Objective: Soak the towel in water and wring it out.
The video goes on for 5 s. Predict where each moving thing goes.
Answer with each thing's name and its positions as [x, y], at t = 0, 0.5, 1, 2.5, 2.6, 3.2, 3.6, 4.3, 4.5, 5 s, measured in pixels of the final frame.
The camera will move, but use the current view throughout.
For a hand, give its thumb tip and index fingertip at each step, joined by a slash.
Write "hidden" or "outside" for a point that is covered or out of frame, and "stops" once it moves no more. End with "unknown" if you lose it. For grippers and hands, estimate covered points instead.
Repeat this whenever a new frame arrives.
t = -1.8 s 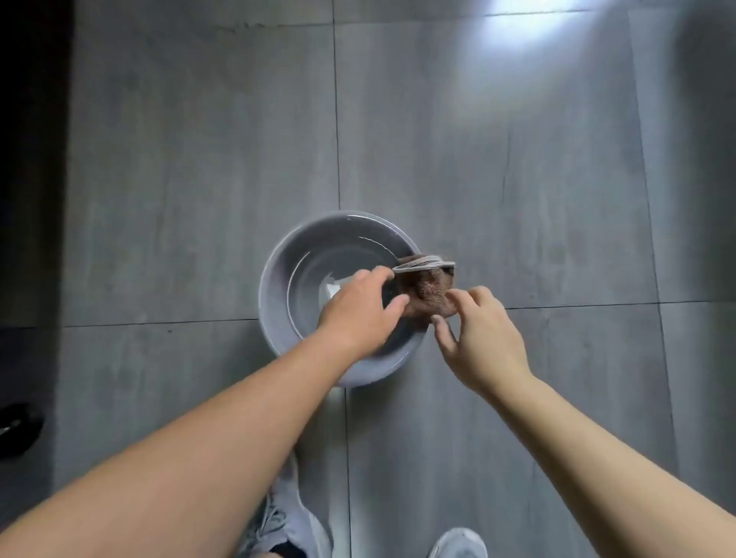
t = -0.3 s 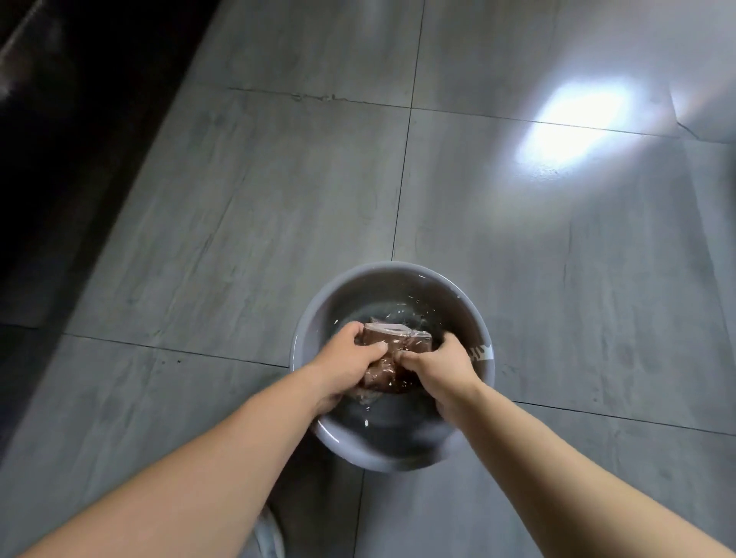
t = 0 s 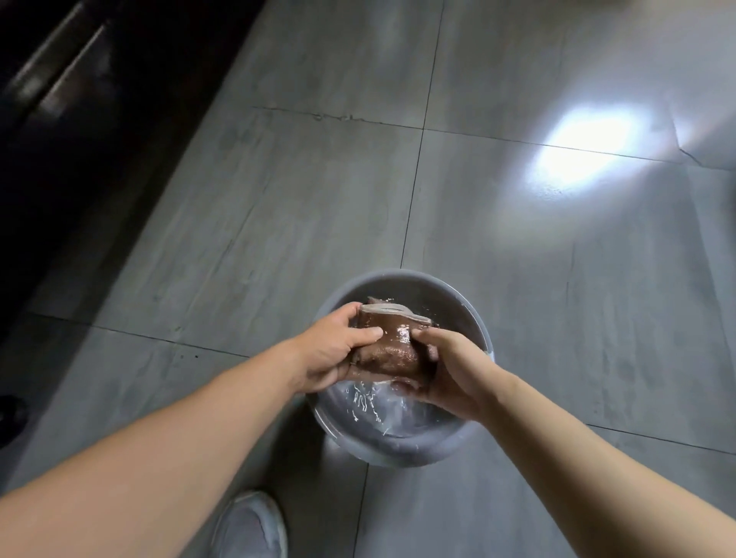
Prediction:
folded brown towel: [392, 345] [395, 356] [409, 359] [403, 376] [405, 377] [404, 365] [401, 334] [313, 408] outside hidden
left hand: [383, 335]/[386, 320] [381, 329]/[391, 340] [402, 329]/[399, 350] [391, 337]/[398, 368] [388, 335]/[398, 359] [385, 325]/[394, 356] [393, 327]/[389, 332] [222, 372]/[292, 427] outside unknown
right hand: [408, 336]/[394, 333] [414, 329]/[407, 337] [404, 326]/[404, 339] [404, 340]/[398, 367] [405, 342]/[401, 368] [413, 336]/[420, 360] [410, 330]/[405, 307] [277, 462]/[281, 381] outside unknown

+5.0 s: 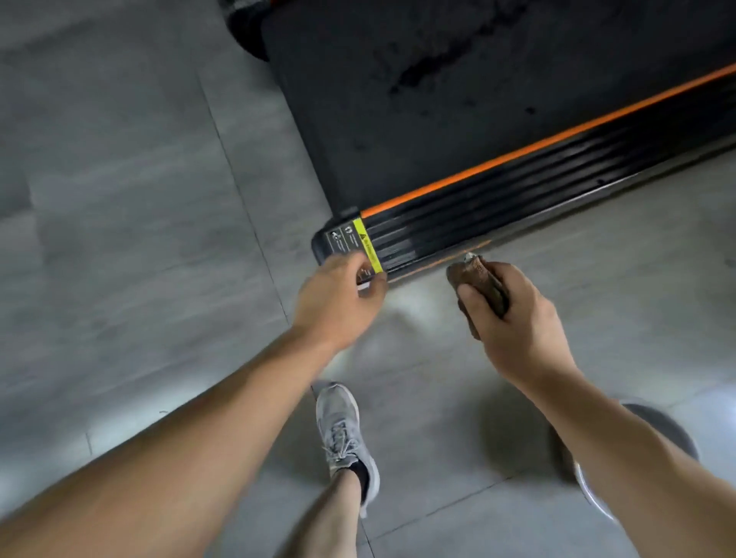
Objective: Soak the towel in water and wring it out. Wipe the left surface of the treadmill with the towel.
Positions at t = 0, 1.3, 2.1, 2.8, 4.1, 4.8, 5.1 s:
folded brown towel: [480, 288] [282, 53] [276, 22] [288, 12] [259, 49] [268, 65] [276, 86]
left hand: [382, 272]/[369, 274] [307, 94]/[284, 85] [308, 86]/[284, 77] [308, 95]/[283, 83] [313, 115]/[302, 105] [312, 117]/[307, 119] [310, 116]/[308, 121]
right hand: [467, 290]/[472, 279] [279, 62]/[277, 46] [273, 33]/[277, 25] [280, 19]/[290, 14] [262, 60]/[264, 52] [272, 79]/[275, 68] [277, 102]/[281, 92]

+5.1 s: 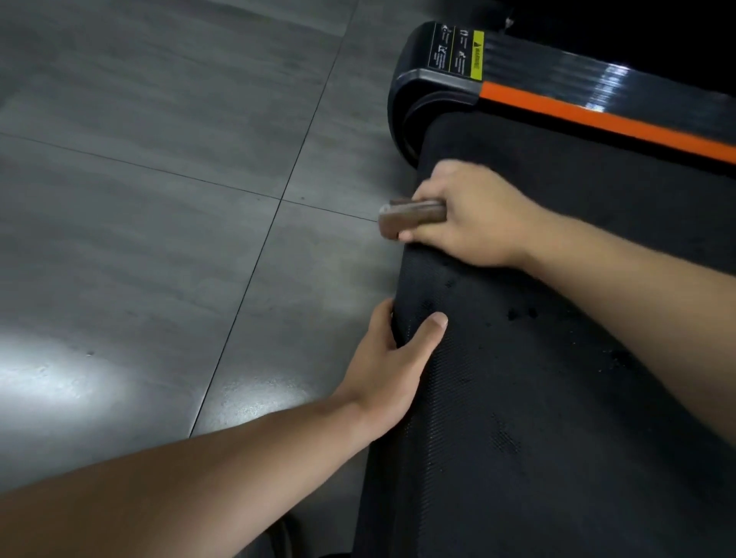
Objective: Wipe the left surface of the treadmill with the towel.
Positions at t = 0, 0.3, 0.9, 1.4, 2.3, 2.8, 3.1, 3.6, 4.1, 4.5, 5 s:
folded brown towel: [414, 216] [447, 184] [483, 312] [497, 339] [466, 388] [522, 377] [533, 266] [537, 195] [518, 197] [513, 138] [541, 132]
left hand: [446, 314]/[428, 303] [439, 326]/[433, 316] [432, 348]/[425, 328] [421, 368]/[409, 338] [456, 284]/[418, 281] [439, 280]/[420, 284] [443, 256]/[440, 244] [445, 229]/[441, 193] [463, 237]/[451, 193] [492, 249]/[470, 192] [496, 254]/[482, 196]
right hand: [398, 241]/[414, 228] [429, 201]/[446, 193] [465, 330]/[477, 312] [482, 355]/[492, 343] [446, 408]/[463, 387] [499, 398]/[522, 385] [509, 278]/[532, 272] [518, 206]/[535, 209] [498, 212]/[510, 207] [495, 143]/[507, 152] [526, 140]/[538, 149]

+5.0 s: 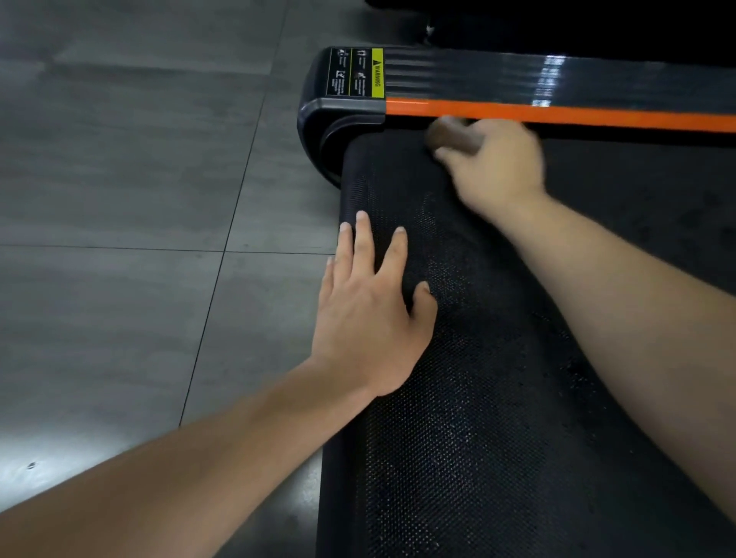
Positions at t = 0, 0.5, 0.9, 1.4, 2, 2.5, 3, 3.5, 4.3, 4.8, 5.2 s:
folded brown towel: [454, 137] [440, 121] [500, 136] [468, 179] [505, 181] [500, 270] [542, 252] [510, 394] outside [621, 394] [624, 305]
left hand: [423, 279]/[399, 219] [426, 280]/[406, 218] [427, 278]/[405, 219] [426, 279]/[404, 221] [425, 279]/[403, 224] [418, 276]/[403, 223] [410, 270]/[402, 223] [406, 276]/[394, 224] [434, 320]/[427, 273] [462, 332]/[454, 280] [462, 332]/[454, 283]
right hand: [440, 149]/[458, 154] [427, 127]/[449, 130] [478, 145]/[498, 154] [451, 194]/[473, 199] [485, 194]/[510, 201] [480, 295]/[508, 297] [515, 262]/[543, 271] [493, 413]/[525, 413] outside [599, 405]/[631, 408] [598, 313]/[627, 320]

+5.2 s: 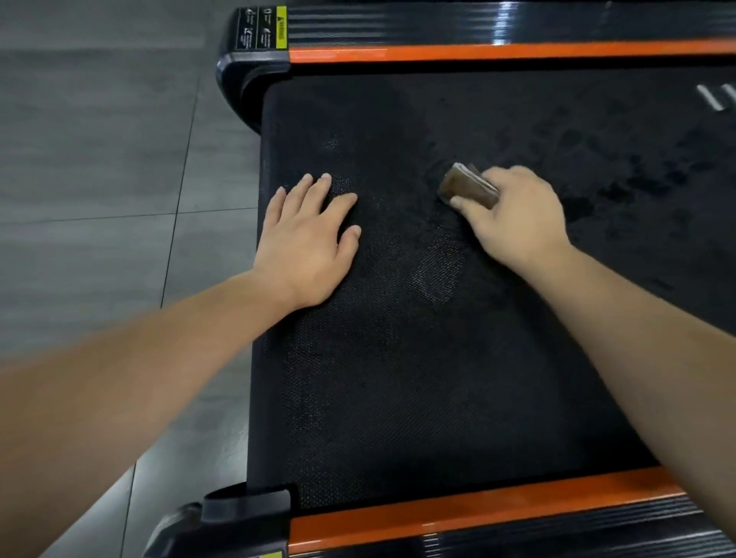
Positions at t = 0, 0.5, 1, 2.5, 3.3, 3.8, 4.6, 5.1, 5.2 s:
folded brown towel: [469, 189] [438, 197] [411, 177] [443, 59] [433, 100] [482, 89] [481, 158] [495, 217] [539, 182]
left hand: [352, 224]/[350, 192] [365, 210]/[347, 167] [367, 210]/[349, 169] [390, 214]/[362, 170] stops
right hand: [450, 197]/[477, 203] [420, 212]/[441, 209] [398, 200]/[418, 192] [429, 68]/[450, 73] [420, 112]/[439, 118] [467, 102]/[486, 108] [466, 169]/[486, 174] [480, 231]/[504, 236] [518, 190]/[540, 200]

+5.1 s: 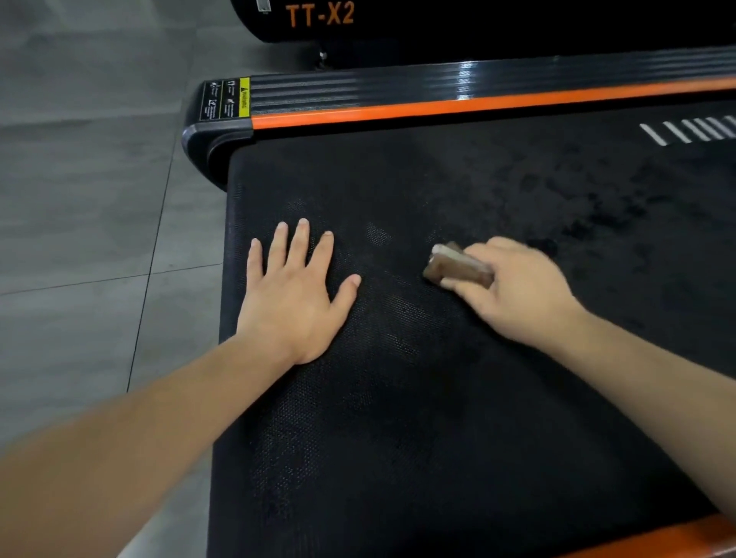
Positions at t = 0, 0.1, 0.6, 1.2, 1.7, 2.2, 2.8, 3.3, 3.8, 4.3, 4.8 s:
folded brown towel: [459, 268] [499, 230] [468, 321] [552, 303] [533, 323] [536, 301] [516, 257] [495, 181] [461, 213] [461, 130] [405, 143]
left hand: [353, 272]/[325, 229] [354, 273]/[325, 229] [351, 271]/[328, 234] [405, 320]/[382, 275] [405, 322]/[383, 278] [445, 285]/[427, 242] [462, 278]/[432, 240] [468, 277]/[426, 238] [473, 276]/[428, 236] stops
right hand: [446, 283]/[470, 287] [480, 239]/[502, 246] [456, 332]/[481, 335] [533, 312]/[558, 318] [526, 334]/[550, 329] [531, 305]/[551, 305] [504, 275]/[529, 273] [483, 190]/[502, 191] [453, 236]/[474, 229] [451, 139]/[467, 141] [400, 153]/[416, 153]

